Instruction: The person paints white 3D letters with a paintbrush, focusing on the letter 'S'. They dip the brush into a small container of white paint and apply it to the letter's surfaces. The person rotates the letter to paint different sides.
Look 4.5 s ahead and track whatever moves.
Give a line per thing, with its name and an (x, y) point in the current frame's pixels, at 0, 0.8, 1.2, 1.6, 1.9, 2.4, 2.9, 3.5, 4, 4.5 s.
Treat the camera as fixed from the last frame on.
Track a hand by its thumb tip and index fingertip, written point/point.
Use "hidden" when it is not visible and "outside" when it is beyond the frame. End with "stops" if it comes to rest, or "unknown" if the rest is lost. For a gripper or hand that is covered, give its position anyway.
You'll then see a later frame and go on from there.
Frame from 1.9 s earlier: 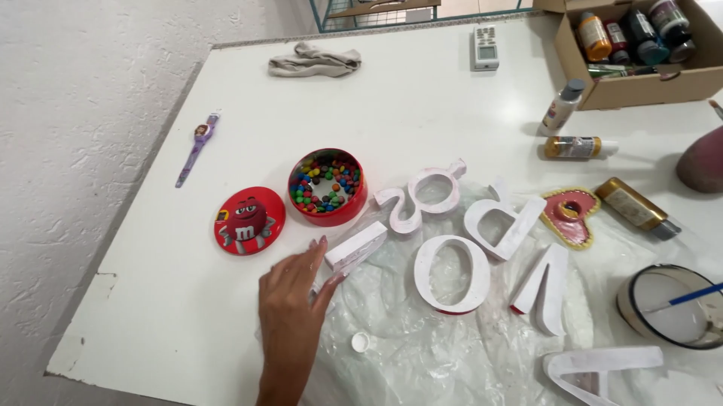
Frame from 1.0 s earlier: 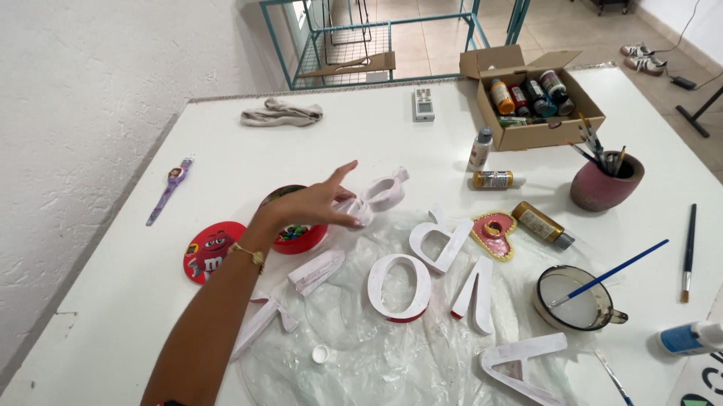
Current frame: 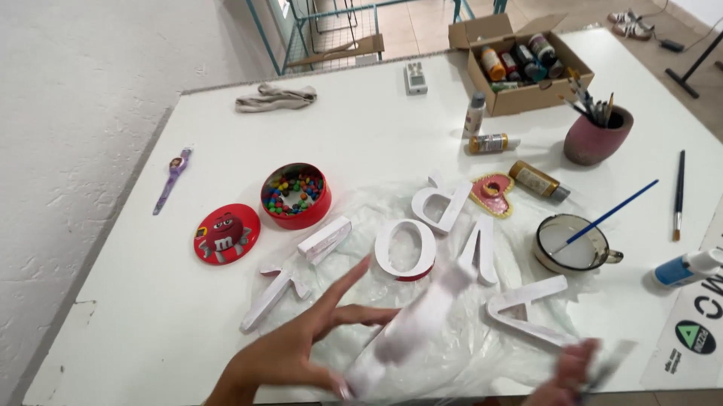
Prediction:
white 3D curly letter g: (412, 325) (389, 350) (381, 347) (381, 347) (381, 347) (381, 347) (384, 348) (397, 342) (395, 332) (379, 316)
blue paintbrush with white paint smears: (602, 372) (432, 281) (390, 260) (361, 216) (353, 215) (504, 274) (562, 340) (566, 365) (539, 355) (547, 343)
white 3D letter O with red edge: (404, 248) (404, 248) (395, 246) (373, 200) (364, 204) (370, 206) stops
left hand: (336, 390)/(366, 267) (363, 390)/(351, 332) (334, 381)/(304, 334) (330, 380)/(304, 328) (328, 380)/(303, 326) (369, 402)/(337, 324) (374, 398)/(339, 346) outside/(360, 337) (332, 341)/(395, 342) (349, 371)/(312, 327)
right hand: (577, 327)/(568, 344) (426, 297)/(439, 289) (412, 271)/(399, 268) (388, 220)/(373, 225) (377, 217)/(366, 222) (452, 279)/(487, 325) (499, 340)/(548, 367) (501, 385)/(545, 382) (515, 372)/(513, 351) (540, 373)/(525, 338)

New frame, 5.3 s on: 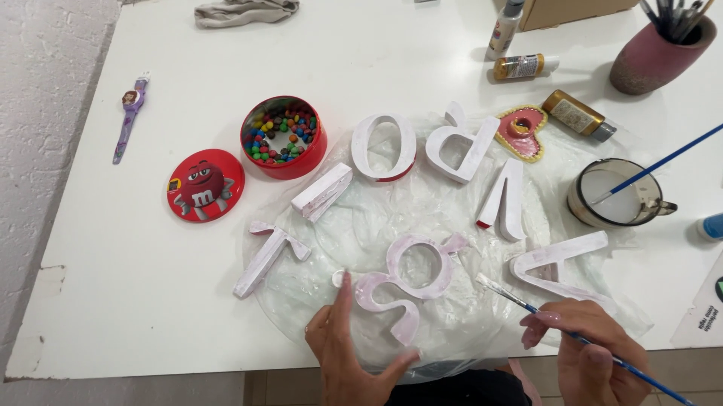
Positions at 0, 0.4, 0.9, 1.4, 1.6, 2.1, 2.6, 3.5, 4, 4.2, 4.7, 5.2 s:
white 3D curly letter g: (408, 282) (408, 282) (408, 282) (408, 282) (408, 282) (408, 282) (408, 282) (414, 284) (427, 284) stops
blue paintbrush with white paint smears: (582, 339) (564, 329) (546, 320) (442, 353) (436, 355) (482, 334) (510, 333) (545, 336) (522, 332) (527, 330) (513, 340) (506, 338)
small white paint cap: (339, 279) (339, 279) (344, 283) (375, 299) (377, 300) (345, 245) (350, 238) stops
left hand: (413, 345)/(340, 284) (341, 295)/(323, 267) (350, 286)/(329, 269) (359, 294)/(362, 290) (364, 295)/(363, 291) (346, 255)/(336, 237) (356, 288)/(337, 255) (394, 325)/(375, 303) (400, 328)/(391, 316) stops
right hand: (599, 348)/(554, 319) (590, 337)/(549, 311) (547, 322)/(524, 300) (435, 353)/(412, 338) (433, 357)/(420, 342) (511, 370)/(495, 351) (547, 371)/(522, 348) (550, 330)/(522, 318) (507, 319)/(480, 312) (511, 315)/(484, 308) (495, 319)/(478, 307) (487, 313)/(474, 302)

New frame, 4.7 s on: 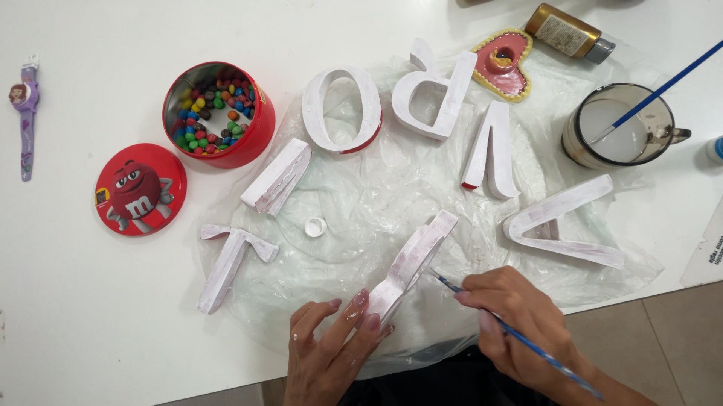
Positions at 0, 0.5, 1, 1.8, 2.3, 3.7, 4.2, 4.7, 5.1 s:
white 3D curly letter g: (408, 268) (408, 268) (407, 268) (407, 270) (409, 268) (408, 267) (411, 280) (424, 272) (411, 275)
blue paintbrush with white paint smears: (514, 333) (505, 332) (516, 294) (520, 263) (513, 263) (551, 324) (589, 357) (517, 347) (551, 305)
left hand: (385, 318)/(374, 318) (383, 317)/(375, 315) (383, 316)/(373, 314) (389, 315)/(372, 314) (390, 319)/(370, 317) (392, 316)/(371, 312) (380, 356)/(388, 305) (393, 337)/(421, 279) (389, 323)/(448, 228)
right hand: (490, 310)/(469, 296) (480, 305)/(464, 292) (486, 285)/(466, 279) (498, 257)/(468, 266) (496, 256)/(466, 267) (514, 295)/(493, 286) (550, 327)/(520, 314) (478, 312)/(454, 294) (503, 274)/(477, 271)

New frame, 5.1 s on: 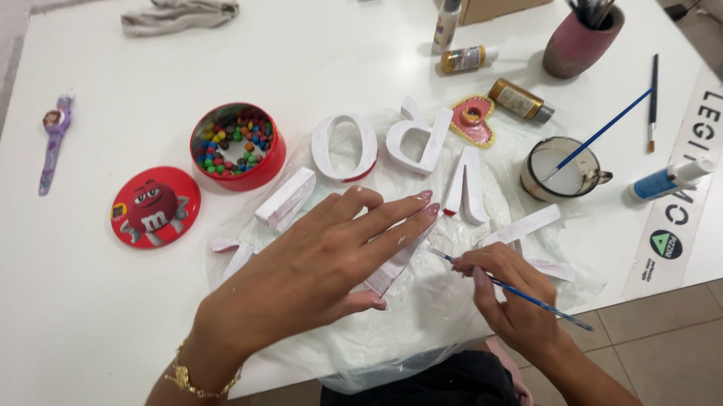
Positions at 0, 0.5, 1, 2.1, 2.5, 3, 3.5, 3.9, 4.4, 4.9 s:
white 3D curly letter g: (401, 257) (407, 225) (408, 220) (419, 227) (428, 224) (432, 223) (438, 220) (411, 257) (389, 274) (384, 277)
blue paintbrush with white paint smears: (509, 289) (503, 282) (486, 297) (498, 267) (514, 264) (513, 274) (514, 270) (512, 281) (494, 288) (481, 279)
left hand: (382, 304)/(430, 212) (385, 296)/(430, 189) (393, 290)/(429, 185) (388, 296)/(448, 195) (397, 290)/(453, 193) (402, 287)/(451, 194) (409, 282)/(451, 194) (374, 329)/(403, 249) (365, 331)/(356, 293) (367, 335)/(349, 306)
right hand: (472, 265)/(453, 265) (469, 250)/(453, 253) (464, 258)/(446, 253) (468, 251)/(451, 243) (486, 250)/(464, 242) (487, 256)/(471, 248) (489, 258)/(469, 251) (487, 265)/(464, 255) (466, 274)/(446, 264) (457, 270)/(434, 272)

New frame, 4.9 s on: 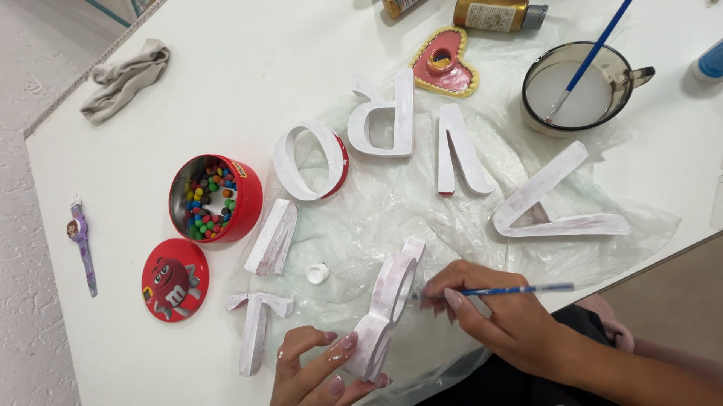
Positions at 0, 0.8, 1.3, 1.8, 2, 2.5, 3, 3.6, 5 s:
white 3D curly letter g: (384, 308) (383, 309) (375, 307) (374, 282) (376, 274) (373, 264) (376, 267) (379, 269) (377, 259)
blue paintbrush with white paint smears: (488, 292) (506, 318) (483, 349) (478, 328) (476, 325) (475, 320) (493, 320) (494, 301) (486, 318)
left hand: (389, 368)/(337, 375) (388, 364)/(340, 376) (389, 384)/(318, 338) (383, 375)/(314, 252) (385, 370)/(315, 230) (386, 357)/(307, 215) (387, 358)/(307, 217) (389, 362)/(323, 222) (390, 347)/(324, 213)
right hand: (453, 292)/(432, 295) (465, 307)/(440, 303) (447, 308)/(426, 298) (441, 288)/(418, 278) (443, 294)/(425, 285) (454, 297)/(435, 277) (465, 280)/(437, 277) (451, 273)/(433, 264) (452, 278)/(435, 268)

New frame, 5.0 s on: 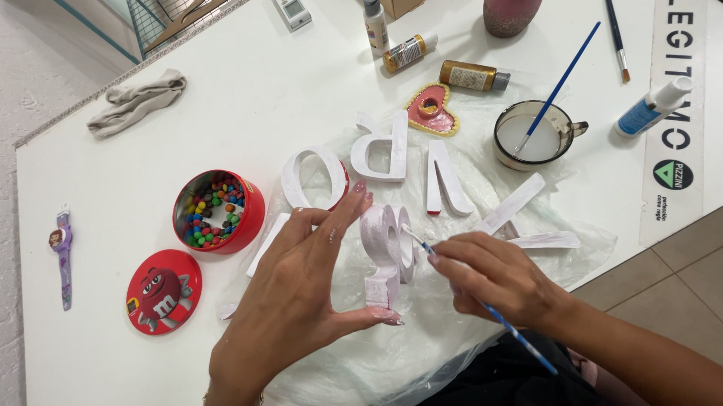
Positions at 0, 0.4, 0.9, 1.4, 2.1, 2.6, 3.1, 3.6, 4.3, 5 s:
white 3D curly letter g: (386, 253) (353, 253) (342, 321) (356, 330) stops
blue paintbrush with white paint smears: (480, 300) (523, 285) (509, 301) (453, 317) (451, 304) (410, 330) (416, 317) (448, 295) (532, 293) (538, 293)
small white paint cap: (313, 283) (313, 283) (313, 283) (313, 283) (315, 277) (336, 275) (345, 276) (355, 264) (356, 232) (357, 223)
left hand: (401, 322)/(360, 194) (339, 298)/(287, 174) (376, 395)/(263, 361) (384, 384)/(277, 355) (319, 290)/(314, 271) (336, 283)/(334, 266) (336, 283)/(341, 263) (352, 270)/(351, 255) (362, 244)/(352, 230) (401, 392)/(313, 324)
right hand: (450, 269)/(437, 257) (482, 279)/(469, 275) (504, 301)/(498, 286) (433, 325)/(423, 315) (443, 305)/(431, 295) (395, 325)/(385, 315) (397, 317)/(390, 308) (442, 294)/(433, 281) (526, 291)/(516, 279) (555, 289)/(531, 278)

